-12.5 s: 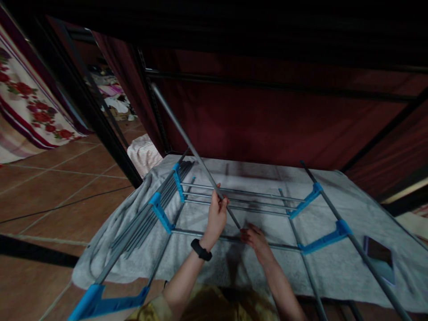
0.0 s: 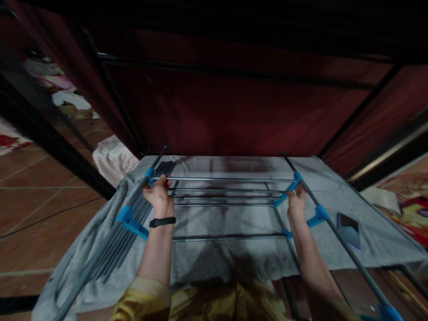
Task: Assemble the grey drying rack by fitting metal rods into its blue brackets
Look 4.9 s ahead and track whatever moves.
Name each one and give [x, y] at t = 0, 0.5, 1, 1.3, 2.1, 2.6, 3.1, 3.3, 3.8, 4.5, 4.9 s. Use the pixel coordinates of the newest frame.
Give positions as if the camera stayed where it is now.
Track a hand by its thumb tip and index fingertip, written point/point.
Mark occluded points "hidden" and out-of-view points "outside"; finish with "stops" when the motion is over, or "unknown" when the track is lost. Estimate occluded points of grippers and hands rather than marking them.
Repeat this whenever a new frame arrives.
grey metal rod: [227, 180] [223, 179] [221, 177] [220, 178] [219, 178] [219, 177] [219, 178] [220, 178] [225, 181] stops
left hand: [166, 176]/[155, 176] [184, 191]/[180, 186] [221, 191]/[226, 188] [221, 190]/[225, 187] [221, 190]/[225, 188] [221, 190]/[226, 188] [222, 190]/[226, 188] [220, 191]/[226, 189] [197, 199]/[199, 195] [159, 188]/[157, 185] [159, 185]/[158, 182]
right hand: [289, 191]/[295, 184] [286, 197]/[292, 185] [283, 195]/[286, 189] [283, 193]/[284, 191] [285, 192]/[284, 191] [286, 192]/[284, 192] stops

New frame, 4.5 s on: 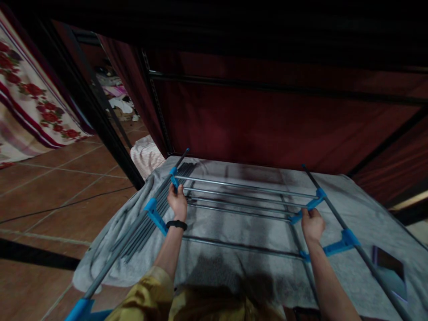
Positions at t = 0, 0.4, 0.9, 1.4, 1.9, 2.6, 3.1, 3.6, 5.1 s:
grey metal rod: [243, 186] [243, 186] [243, 185] [242, 184] [244, 178] [248, 170] stops
grey drying rack with blue brackets: [235, 246] [233, 243] [234, 242] [235, 241] [237, 233] [240, 222] stops

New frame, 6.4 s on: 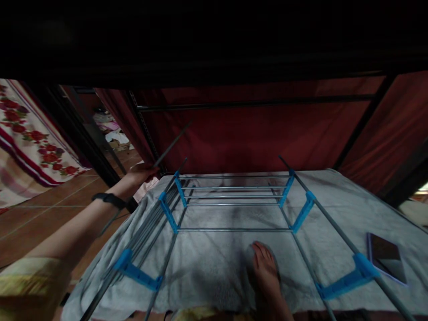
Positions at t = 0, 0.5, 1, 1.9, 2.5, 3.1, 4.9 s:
grey metal rod: [150, 172] [228, 172] [224, 226] [235, 248] [242, 247] [237, 246] [236, 246]
left hand: [160, 168]/[158, 172] [233, 172]/[229, 173] [223, 234]/[222, 232] [226, 254]/[232, 252] [198, 248]/[203, 243] [190, 247]/[192, 243] [182, 242]/[178, 233]
right hand: [257, 258]/[252, 247] [258, 257]/[252, 246] [259, 254]/[254, 245] [287, 248]/[286, 245] unknown

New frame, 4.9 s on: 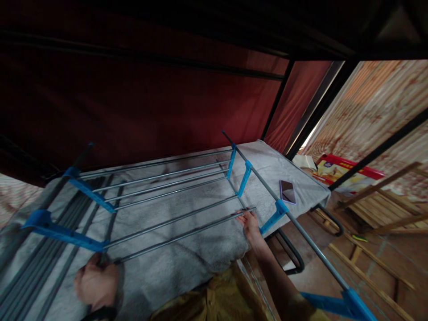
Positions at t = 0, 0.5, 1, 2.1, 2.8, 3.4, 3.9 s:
grey metal rod: [191, 233] [195, 228] [184, 235] [183, 236] [186, 232] [184, 235] [182, 239]
right hand: [242, 212]/[245, 212] [238, 210]/[241, 211] [234, 212]/[237, 215] [233, 217]/[235, 217] [232, 214]/[234, 216] stops

